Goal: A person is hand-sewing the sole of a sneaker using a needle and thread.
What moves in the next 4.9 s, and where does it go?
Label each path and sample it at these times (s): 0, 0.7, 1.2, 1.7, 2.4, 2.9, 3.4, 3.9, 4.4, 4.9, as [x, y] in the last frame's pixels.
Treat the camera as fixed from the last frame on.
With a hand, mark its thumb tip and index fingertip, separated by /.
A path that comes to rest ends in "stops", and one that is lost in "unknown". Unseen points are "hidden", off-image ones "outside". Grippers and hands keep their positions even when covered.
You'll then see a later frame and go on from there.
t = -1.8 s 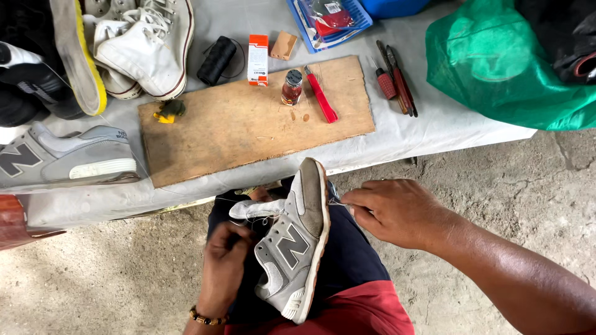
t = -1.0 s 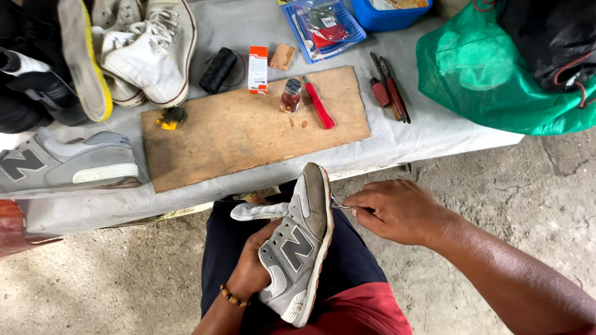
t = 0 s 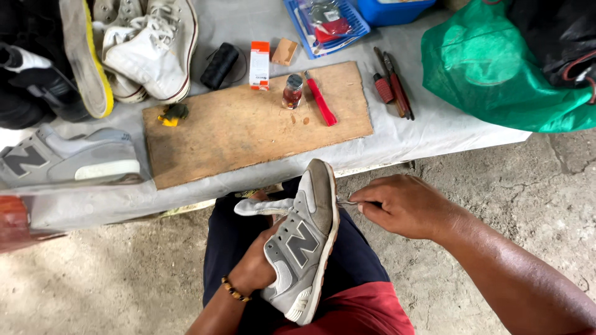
grey New Balance sneaker: [303, 243] [299, 243] [304, 245] [299, 244] [304, 248] [303, 245] [292, 242] stops
wooden-handled stitching awl: [359, 204] [357, 205] [351, 207] [346, 206] [343, 210] [358, 204] [372, 215] [343, 207] [354, 201] [354, 200]
white sewing thread: [341, 202] [256, 241] [273, 224] [251, 234] [264, 229] [341, 204] [341, 195] [331, 201] [333, 198] [331, 193]
left hand: [299, 247]/[303, 220] [240, 255]/[241, 251] [303, 239]/[307, 237] [230, 247]/[230, 243] [296, 230]/[302, 223] [301, 237]/[300, 232] [288, 227]/[286, 228] [237, 238]/[228, 251] [224, 228]/[223, 238] [258, 236]/[259, 233]
right hand: [362, 207]/[350, 201] [359, 209]/[349, 202] [343, 213]/[351, 214] [337, 212]/[352, 215] [340, 216]/[362, 219] [333, 215]/[372, 212] [366, 185]/[363, 204] [317, 220]/[341, 218] [356, 203]/[344, 196] [357, 202]/[344, 193]

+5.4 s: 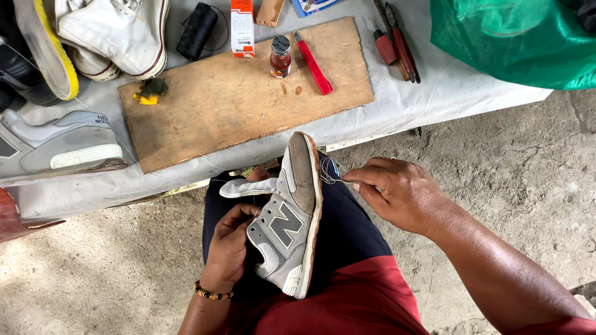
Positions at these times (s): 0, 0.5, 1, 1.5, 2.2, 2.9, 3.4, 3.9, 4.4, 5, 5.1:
wooden-handled stitching awl: [356, 183] [383, 190] [367, 171] [362, 191] [345, 184] [349, 172] [349, 182] [350, 191] [349, 191] [343, 184] [343, 184]
white sewing thread: [330, 173] [332, 172] [348, 159] [340, 168] [328, 173] [334, 167] [335, 173] [330, 178] [330, 179] [327, 173] [328, 172]
left hand: [258, 219]/[260, 215] [272, 224]/[270, 223] [272, 228]/[273, 227] [272, 225]/[271, 230] [242, 211]/[229, 231] [231, 207]/[218, 208] [314, 205]/[281, 180] [308, 201]/[279, 176] [309, 199]/[281, 177] [322, 201]/[293, 182] [321, 203]/[294, 181]
right hand: [361, 184]/[345, 178] [380, 174]/[357, 172] [348, 175]/[341, 158] [355, 170]/[336, 178] [313, 192]/[343, 184] [336, 166]/[339, 166] [356, 189]/[340, 175] [355, 196]/[336, 179] [355, 195]/[336, 183] [360, 196]/[338, 180] [360, 196]/[335, 181]

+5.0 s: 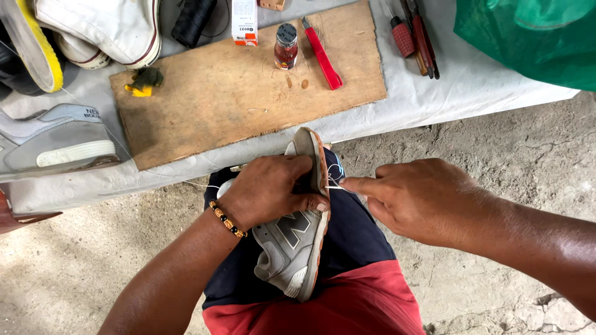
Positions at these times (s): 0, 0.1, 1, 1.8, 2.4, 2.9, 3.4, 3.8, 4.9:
wooden-handled stitching awl: [350, 189] [351, 189] [345, 189] [347, 187] [351, 182] [345, 187] [344, 188] [359, 180] [345, 190]
white sewing thread: [333, 177] [335, 175] [336, 176] [253, 195] [244, 212] [337, 203] [327, 198] [330, 185] [321, 177]
left hand: [327, 207]/[297, 184] [326, 208]/[298, 184] [331, 203]/[307, 187] [240, 194]/[239, 182] [215, 217]/[222, 222] [300, 218]/[302, 209] [296, 208]/[303, 206] [291, 204]/[294, 201] [244, 205]/[236, 221]
right hand: [368, 203]/[345, 185] [368, 204]/[342, 185] [360, 204]/[335, 189] [360, 192]/[332, 179] [360, 185]/[341, 177] [333, 195]/[348, 200] [331, 191]/[351, 198] [331, 189]/[374, 193] [326, 199]/[331, 190]

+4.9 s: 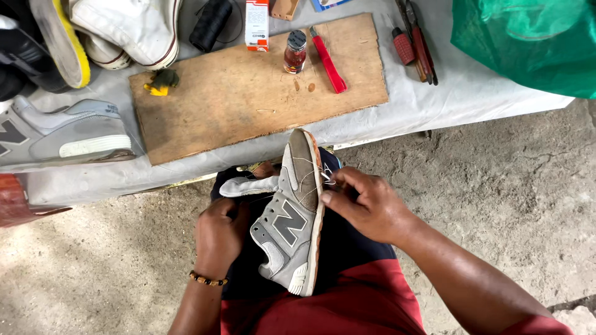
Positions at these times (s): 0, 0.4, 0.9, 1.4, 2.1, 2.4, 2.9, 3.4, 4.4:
wooden-handled stitching awl: [345, 187] [349, 179] [352, 184] [357, 191] [359, 189] [351, 181] [348, 179] [351, 182] [342, 175]
white sewing thread: [321, 177] [324, 175] [325, 180] [325, 179] [326, 179] [324, 176] [324, 175] [326, 181] [249, 206]
left hand: [247, 204]/[238, 220] [247, 208]/[237, 224] [248, 207]/[238, 224] [248, 208]/[239, 224] [250, 207]/[240, 223] [250, 208]/[239, 225] [250, 208]/[239, 225] [251, 207]/[239, 224] [212, 228]/[201, 243]
right hand: [326, 195]/[331, 188] [351, 178]/[341, 174] [356, 184]/[346, 180] [357, 191]/[344, 188] [363, 190]/[349, 185] [354, 183]/[342, 177] [351, 180]/[341, 176] [355, 181]/[345, 179] [336, 178]/[332, 169]

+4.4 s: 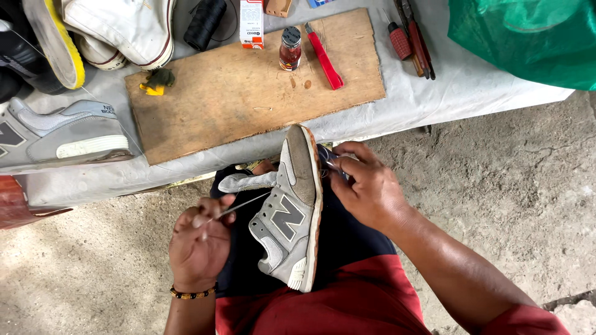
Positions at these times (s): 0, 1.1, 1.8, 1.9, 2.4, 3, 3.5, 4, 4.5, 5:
grey New Balance sneaker: [291, 210] [292, 213] [288, 210] [289, 210] [288, 210] [294, 208] [291, 210] [290, 211] [295, 213] [302, 214]
wooden-handled stitching awl: [341, 170] [320, 209] [335, 192] [334, 191] [342, 189] [365, 167] [357, 192] [357, 195] [349, 189] [344, 187]
white sewing thread: [248, 202] [337, 182] [255, 202] [256, 198] [253, 194] [340, 179] [335, 173] stops
left hand: [210, 225]/[200, 239] [276, 214]/[271, 228] [245, 203]/[238, 216] [243, 201]/[234, 219] [235, 198]/[230, 213] [276, 208]/[288, 206] [281, 213]/[290, 200] [279, 213]/[289, 199] [297, 204]/[306, 194] [312, 197]/[314, 182]
right hand: [334, 173]/[330, 164] [310, 208]/[332, 207] [310, 198]/[333, 199] [309, 200]/[335, 199] [319, 195]/[331, 181] [364, 169]/[354, 152] [361, 198]/[343, 175] [364, 202]/[343, 185] [372, 202]/[348, 185] [369, 196]/[336, 184]

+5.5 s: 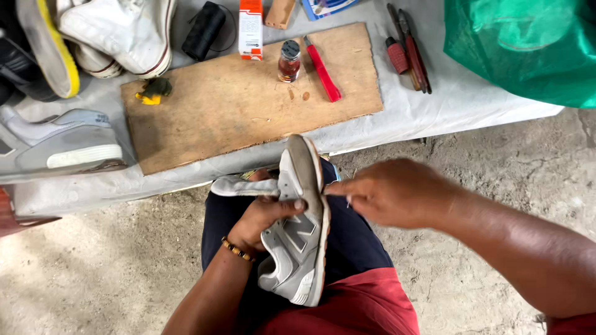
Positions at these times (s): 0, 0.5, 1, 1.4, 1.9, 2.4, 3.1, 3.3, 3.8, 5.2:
wooden-handled stitching awl: [337, 194] [348, 189] [355, 189] [347, 191] [349, 194] [348, 193] [346, 192] [350, 190] [358, 182] [336, 190]
white sewing thread: [334, 181] [247, 199] [251, 229] [264, 214] [222, 196] [257, 206] [257, 210] [254, 209] [334, 183] [326, 188]
left hand: [308, 201]/[311, 191] [259, 201]/[267, 206] [236, 241]/[236, 232] [272, 223]/[279, 216] [299, 211]/[306, 211] [243, 214]/[251, 208] [291, 211]/[298, 212] [294, 211]/[302, 210] [297, 209]/[300, 212] [244, 215]/[236, 210]
right hand: [355, 192]/[330, 187] [367, 189]/[347, 186] [370, 192]/[344, 188] [358, 194]/[340, 187] [341, 197]/[340, 195] [340, 196]/[337, 194] [334, 195]/[345, 197] [333, 195]/[365, 198] [333, 193]/[378, 194] [327, 200]/[325, 183]

